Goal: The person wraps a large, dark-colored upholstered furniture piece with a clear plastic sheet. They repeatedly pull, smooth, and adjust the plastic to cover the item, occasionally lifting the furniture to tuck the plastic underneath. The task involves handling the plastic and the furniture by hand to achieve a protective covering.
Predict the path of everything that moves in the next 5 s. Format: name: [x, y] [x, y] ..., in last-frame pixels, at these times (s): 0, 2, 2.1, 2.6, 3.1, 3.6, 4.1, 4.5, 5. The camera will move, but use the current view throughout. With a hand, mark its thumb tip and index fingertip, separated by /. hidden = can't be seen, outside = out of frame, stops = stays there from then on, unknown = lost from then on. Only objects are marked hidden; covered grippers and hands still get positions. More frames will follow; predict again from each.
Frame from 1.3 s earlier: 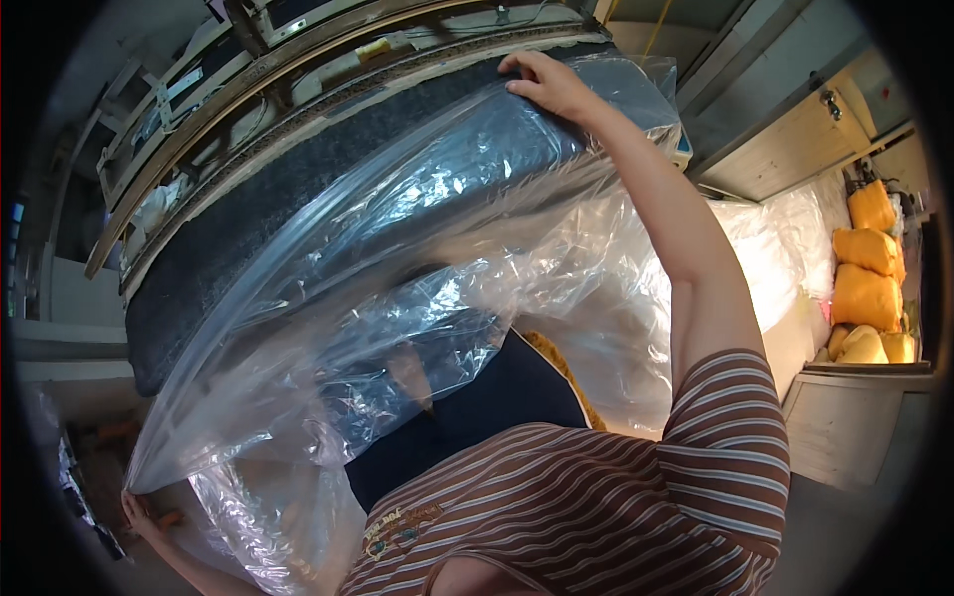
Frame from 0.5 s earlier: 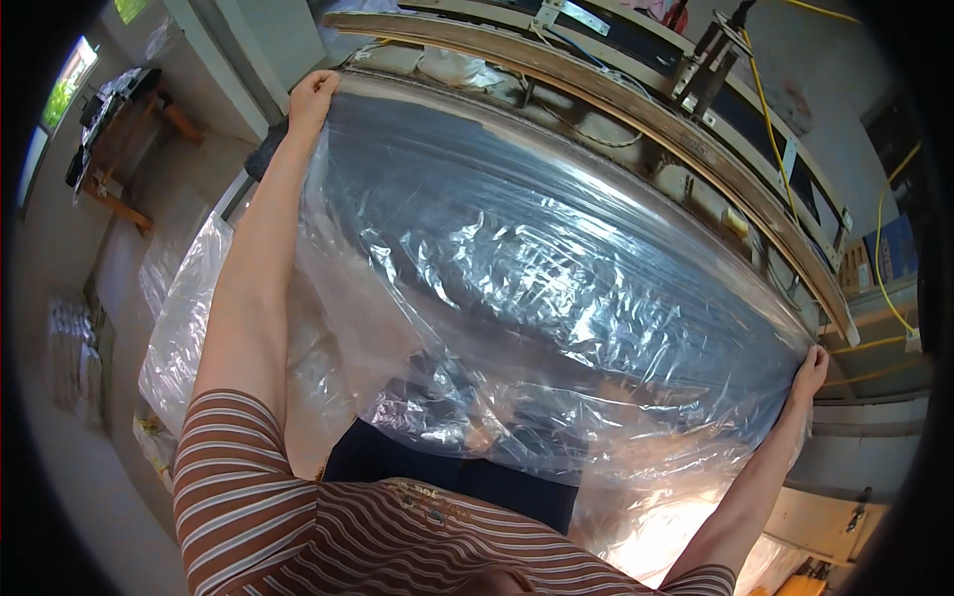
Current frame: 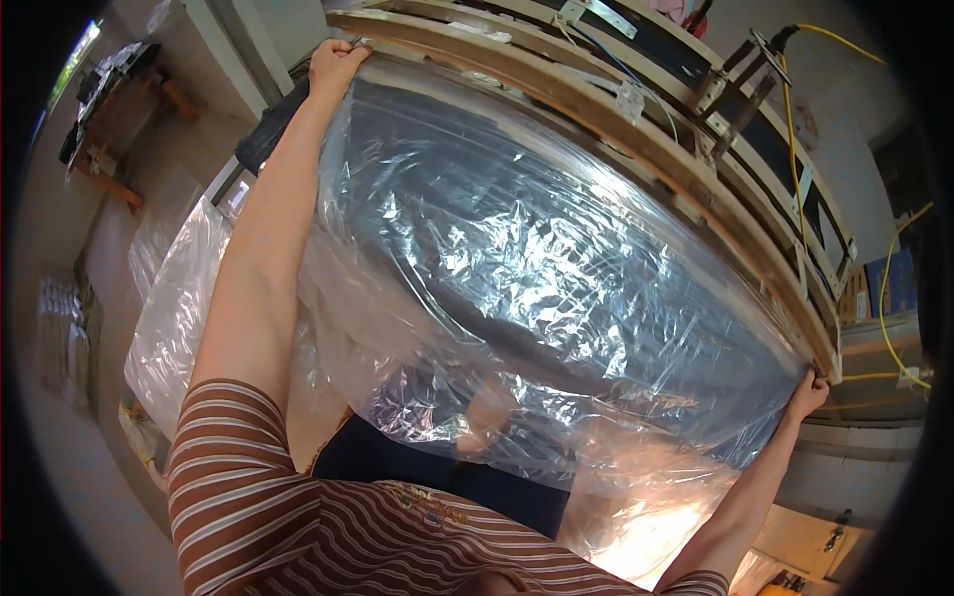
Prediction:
clear plastic sheet: [529, 283] [577, 409] [578, 410] [572, 405] [567, 329] [581, 315] [591, 314] [580, 348] [546, 370]
left hand: [365, 49]/[352, 55] [209, 272]/[210, 266] [210, 281]/[212, 274] [220, 296]/[225, 279] [359, 76]/[355, 81] [397, 58]/[383, 64] [384, 66]/[376, 65] [294, 114]/[285, 96] [548, 477]/[565, 467]
right hand: [812, 369]/[815, 380] [728, 393]/[743, 370] [731, 389]/[744, 369] [771, 332]/[769, 326] [779, 329]/[779, 331] [781, 327]/[791, 340] [784, 329]/[778, 340] [755, 369]/[757, 368] [772, 396]/[774, 397]

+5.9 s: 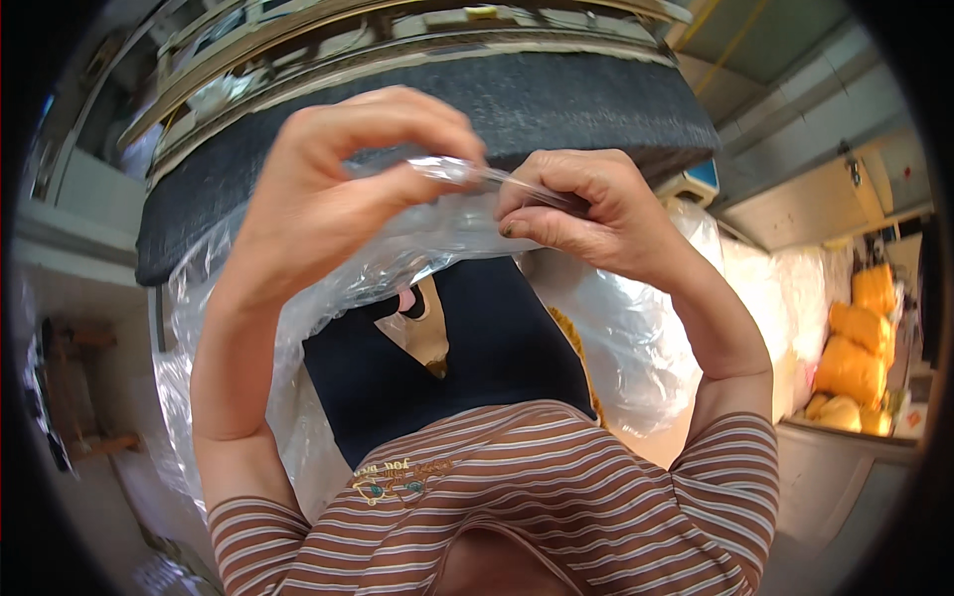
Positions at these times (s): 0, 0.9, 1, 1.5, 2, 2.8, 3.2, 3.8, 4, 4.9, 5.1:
clear plastic sheet: [358, 253] [473, 194] [465, 193] [452, 188] [459, 172] [452, 165] [468, 160] [526, 121] stops
clear plastic sheet: hidden hidden hidden [634, 296] [634, 296] [651, 293] [685, 277] [749, 274] [750, 269] [486, 226] [385, 285]
left hand: [445, 184]/[458, 116] [138, 250]/[134, 254] [126, 250]/[123, 251] [201, 151]/[201, 148] [267, 131]/[260, 112] [264, 124]/[258, 106] [306, 98]/[299, 77] [656, 244]/[647, 257] [641, 211]/[637, 224] [114, 198]/[121, 187] [122, 287]/[132, 283]
right hand: [522, 221]/[511, 209] [706, 78]/[721, 73] [676, 95]/[692, 86] [672, 88]/[687, 74] [718, 145]/[706, 152] [658, 284]/[656, 288] [692, 289]/[689, 284] [714, 321]/[710, 321] [718, 306]/[715, 302] [622, 289]/[633, 285] [596, 350]/[603, 348]

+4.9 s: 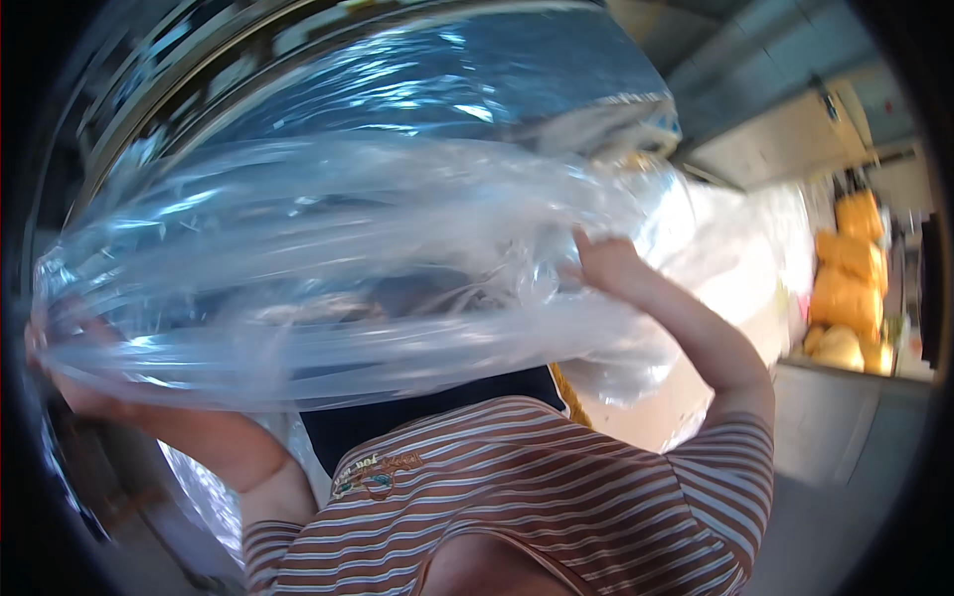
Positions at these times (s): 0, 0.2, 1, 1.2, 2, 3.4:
clear plastic sheet: [358, 268] [293, 335] [215, 353] [202, 342] [153, 371] [342, 298]
left hand: [52, 341]/[54, 327] [91, 384]/[98, 377] [133, 319]/[134, 320] [152, 236]/[147, 243] [108, 315]/[107, 317] [100, 308]/[98, 309]
right hand: [564, 273]/[580, 263] [535, 353]/[546, 346] [218, 297]/[184, 275] [216, 300]/[183, 275] [316, 146]/[335, 151] [691, 184]/[695, 181]

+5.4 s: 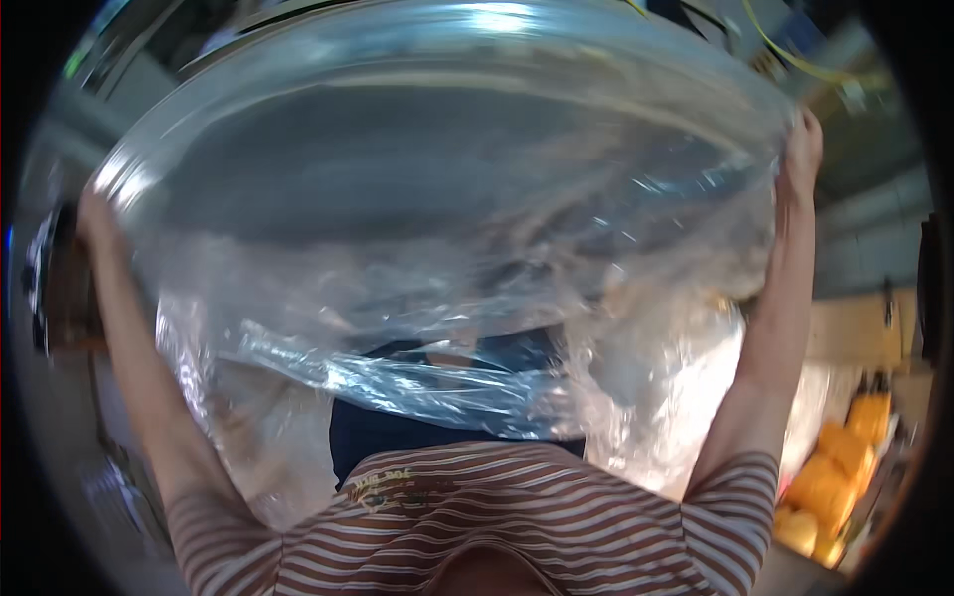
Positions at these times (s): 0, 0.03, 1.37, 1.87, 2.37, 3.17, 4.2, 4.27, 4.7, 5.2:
clear plastic sheet: [455, 238] [452, 229] [448, 194] [514, 261] [586, 270] [546, 271] [482, 220] [482, 214] [478, 208] [467, 209]
left hand: [107, 188]/[115, 179] [122, 164]/[129, 157] [217, 95]/[217, 106] unknown
right hand: [785, 112]/[782, 108] [785, 114]/[784, 111] [762, 150]/[760, 156] [725, 215]/[742, 200] [740, 215]/[765, 214] [694, 199]/[696, 170] [718, 125]/[721, 127] [717, 124]/[721, 127] [725, 126]/[737, 136] [699, 134]/[705, 141]

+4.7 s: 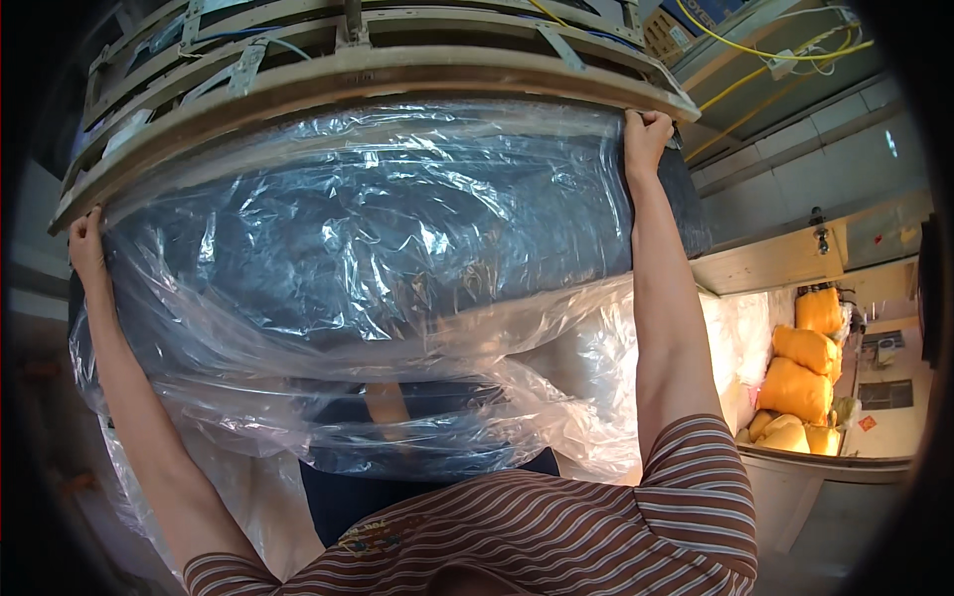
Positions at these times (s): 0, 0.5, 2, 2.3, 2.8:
clear plastic sheet: [380, 283] [369, 296] [275, 364] [218, 449] [379, 439]
left hand: [97, 207]/[96, 219] [69, 268]/[72, 259] [182, 481]/[165, 464] [223, 559]/[211, 537] [499, 526]/[513, 503]
right hand: [633, 110]/[647, 117] [607, 128]/[613, 132] [304, 450]/[286, 433] [329, 214]/[324, 183] [369, 489]/[338, 456]

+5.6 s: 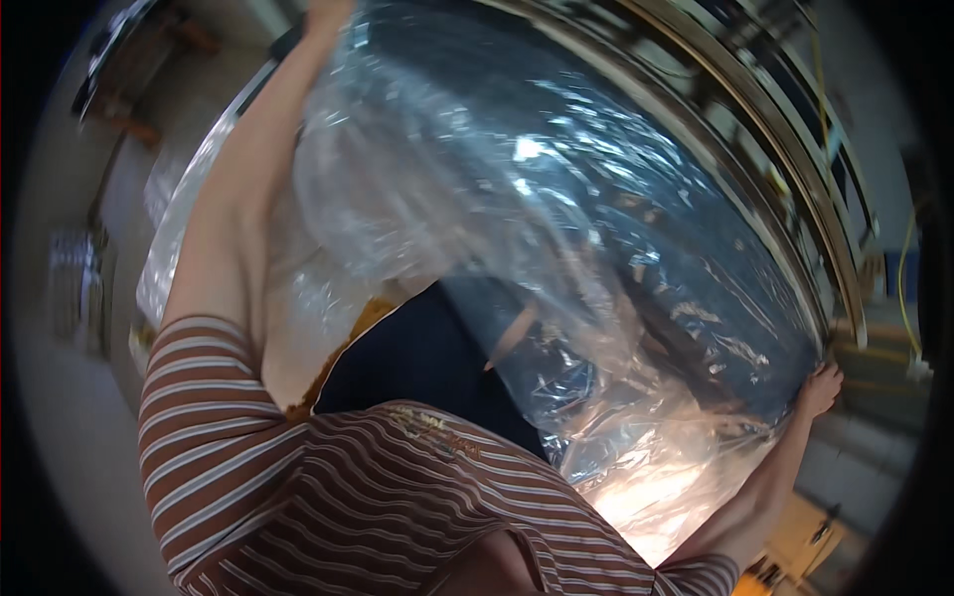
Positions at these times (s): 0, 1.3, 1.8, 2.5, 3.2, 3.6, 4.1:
clear plastic sheet: [544, 261] [552, 333] [658, 387] [611, 311] [586, 337] [620, 319] [570, 227]
left hand: outside outside outside [314, 8]/[306, 7] [236, 17]/[247, 14] [215, 29]/[225, 21] outside
right hand: [825, 349]/[832, 357] [622, 452]/[622, 434] unknown

